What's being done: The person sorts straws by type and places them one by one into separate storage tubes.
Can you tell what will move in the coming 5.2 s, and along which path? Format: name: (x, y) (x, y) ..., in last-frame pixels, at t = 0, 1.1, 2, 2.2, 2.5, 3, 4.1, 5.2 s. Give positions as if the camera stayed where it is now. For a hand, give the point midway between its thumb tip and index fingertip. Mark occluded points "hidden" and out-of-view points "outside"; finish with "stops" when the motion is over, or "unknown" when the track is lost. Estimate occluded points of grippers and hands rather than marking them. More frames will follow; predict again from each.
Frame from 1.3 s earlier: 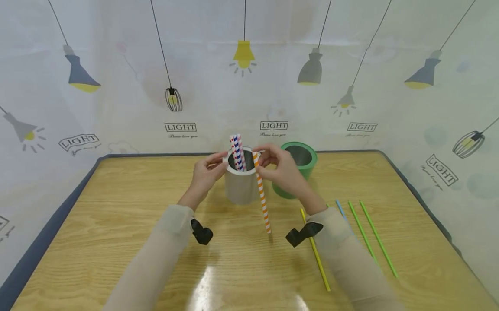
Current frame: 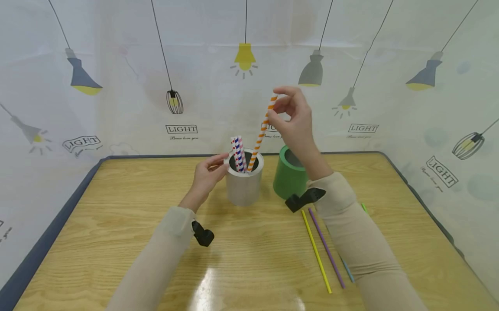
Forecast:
orange and white striped straw: (261, 135) (256, 148) (246, 155) stops
left hand: (230, 160) (230, 160) (230, 160) (230, 160) (229, 160) (229, 159) (286, 150) (288, 156)
right hand: (272, 105) (257, 131) (246, 142) (245, 142) (244, 141) (257, 138) (325, 153) (345, 169)

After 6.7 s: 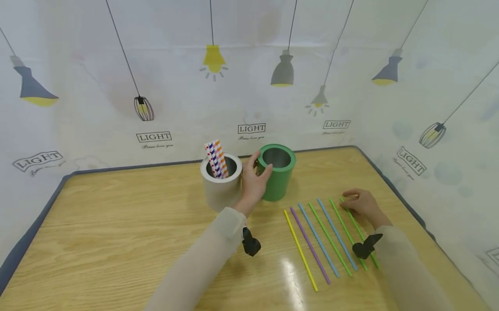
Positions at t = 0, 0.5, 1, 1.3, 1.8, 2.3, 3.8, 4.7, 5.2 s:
green plastic straw: (359, 232) (360, 231) (359, 215) (349, 185) (321, 149) (298, 124) (273, 152) stops
right hand: (338, 197) (340, 197) (344, 177) (340, 151) (317, 115) (298, 96) (270, 139) (269, 138) (281, 134)

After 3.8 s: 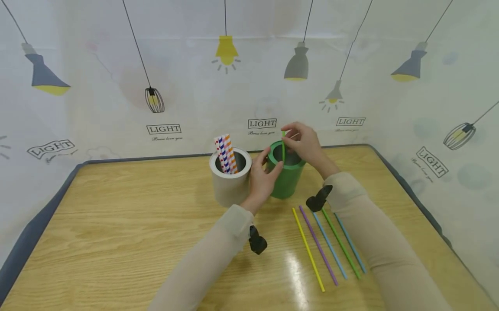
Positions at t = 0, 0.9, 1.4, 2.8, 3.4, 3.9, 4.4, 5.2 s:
green plastic straw: (361, 236) (361, 236) (361, 236) (361, 236) (361, 236) (361, 232) (363, 215) (346, 167)
right hand: (281, 135) (280, 134) (292, 130) (340, 193) (339, 198) (341, 197) (344, 180) (330, 135)

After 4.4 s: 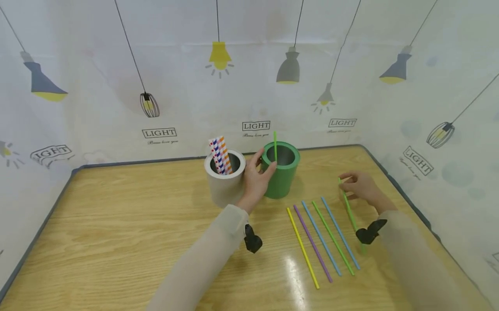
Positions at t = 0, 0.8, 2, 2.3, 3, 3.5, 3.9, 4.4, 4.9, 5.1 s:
green plastic straw: (352, 215) (333, 170) (302, 121) (295, 120) (289, 137) (285, 146) (282, 148) (280, 147) stops
right hand: (336, 180) (322, 137) (302, 98) (301, 91) (290, 116) (284, 130) (281, 135) (278, 135) (282, 134) (289, 136)

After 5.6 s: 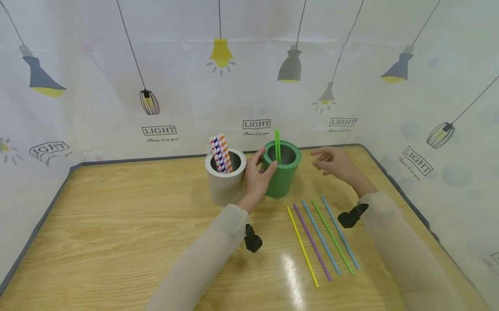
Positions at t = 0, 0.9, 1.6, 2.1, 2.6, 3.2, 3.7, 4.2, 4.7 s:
blue plastic straw: (340, 232) (340, 232) (339, 231) (340, 230) (343, 230) (345, 228) (345, 206) (331, 177) (316, 156)
right hand: (309, 158) (323, 194) (321, 199) (321, 199) (323, 199) (324, 199) (324, 174) (317, 150) (309, 127)

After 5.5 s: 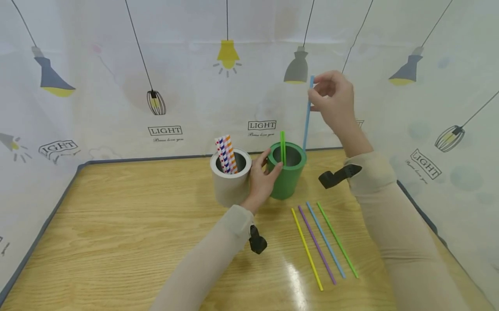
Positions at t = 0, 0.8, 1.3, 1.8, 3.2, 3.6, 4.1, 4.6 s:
blue plastic straw: (308, 113) (294, 140) (289, 148) stops
right hand: (309, 91) (294, 125) (288, 137) (287, 139) (318, 182) (319, 196) (319, 204) (318, 206)

